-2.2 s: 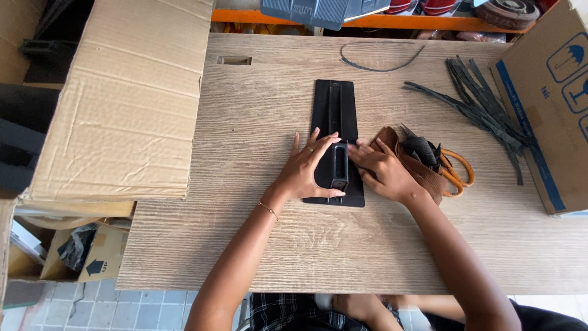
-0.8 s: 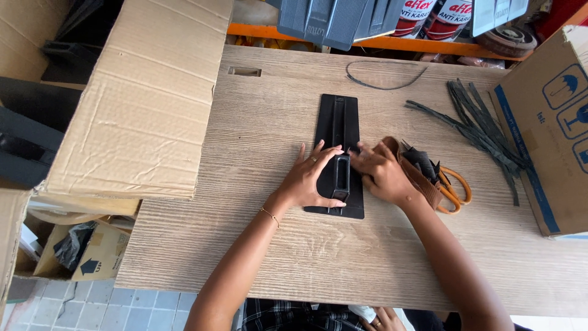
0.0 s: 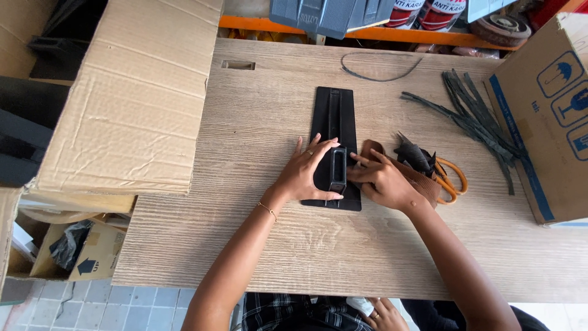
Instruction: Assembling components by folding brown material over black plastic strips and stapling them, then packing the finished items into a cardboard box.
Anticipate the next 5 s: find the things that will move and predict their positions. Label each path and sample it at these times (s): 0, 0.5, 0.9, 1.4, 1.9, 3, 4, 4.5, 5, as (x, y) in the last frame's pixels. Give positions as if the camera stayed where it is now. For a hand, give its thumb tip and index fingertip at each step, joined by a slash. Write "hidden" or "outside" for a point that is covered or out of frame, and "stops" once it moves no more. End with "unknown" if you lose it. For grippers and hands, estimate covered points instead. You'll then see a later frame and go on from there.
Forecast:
brown cloth rag: (402, 174) (407, 169) (396, 180) (398, 180) (393, 183) (395, 184) (398, 174) (399, 175) (402, 141)
right hand: (364, 186)/(345, 179) (363, 172)/(345, 160) (371, 213)/(346, 207) (369, 211)/(345, 202) (368, 221)/(343, 212) (366, 222)/(344, 209) (355, 190)/(343, 171) (355, 190)/(344, 175) (350, 138)/(343, 123)

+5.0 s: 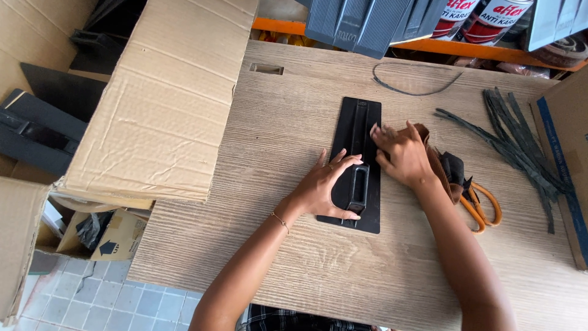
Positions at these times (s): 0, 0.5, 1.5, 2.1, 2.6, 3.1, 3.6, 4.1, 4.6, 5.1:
brown cloth rag: (434, 163) (428, 143) (424, 141) (419, 163) (420, 159) (419, 162) (414, 149) (416, 151) (403, 166) (394, 150)
left hand: (356, 222)/(361, 163) (356, 222)/(361, 164) (357, 223)/(361, 164) (356, 222)/(361, 164) (357, 222)/(362, 164) (357, 222)/(361, 164) (356, 222)/(360, 163) (357, 222)/(362, 163) (369, 213)/(368, 171) (369, 211)/(367, 173)
right hand: (377, 154)/(371, 137) (376, 128)/(372, 112) (379, 127)/(372, 110) (383, 160)/(367, 152) (385, 157)/(368, 140) (385, 152)/(368, 136) (384, 126)/(372, 112) (376, 146)/(367, 132) (350, 146)/(340, 141) (353, 141)/(342, 140)

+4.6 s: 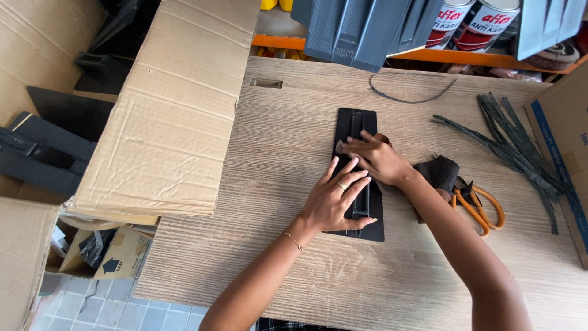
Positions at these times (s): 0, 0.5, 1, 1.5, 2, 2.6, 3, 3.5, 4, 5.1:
brown cloth rag: (405, 173) (396, 157) (402, 143) (404, 139) (412, 160) (410, 153) (415, 161) (416, 164) (409, 154) (424, 180)
right hand: (352, 155)/(342, 150) (354, 150)/(343, 149) (350, 130)/(340, 122) (354, 124)/(348, 111) (358, 148)/(351, 131) (359, 140)/(351, 122) (359, 142)/(354, 126) (360, 150)/(354, 137) (358, 140)/(352, 124) (368, 170)/(357, 162)

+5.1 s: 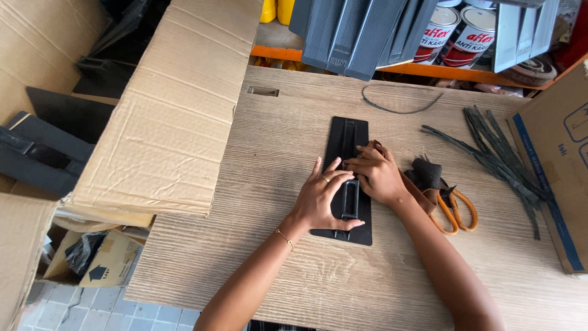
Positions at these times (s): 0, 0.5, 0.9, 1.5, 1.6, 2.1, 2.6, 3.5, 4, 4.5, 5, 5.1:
brown cloth rag: (412, 187) (401, 169) (402, 174) (390, 159) (391, 160) (399, 173) (406, 210) (400, 213) (412, 217) (411, 179) (411, 178) (412, 186)
right hand: (359, 177)/(348, 169) (351, 154)/(342, 154) (350, 164)/(339, 148) (355, 165)/(340, 154) (355, 164)/(340, 150) (358, 177)/(337, 155) (360, 219)/(349, 214) (362, 228)/(340, 206) (368, 237)/(354, 216) (358, 168)/(350, 154) (359, 175)/(350, 161) (363, 183)/(352, 172)

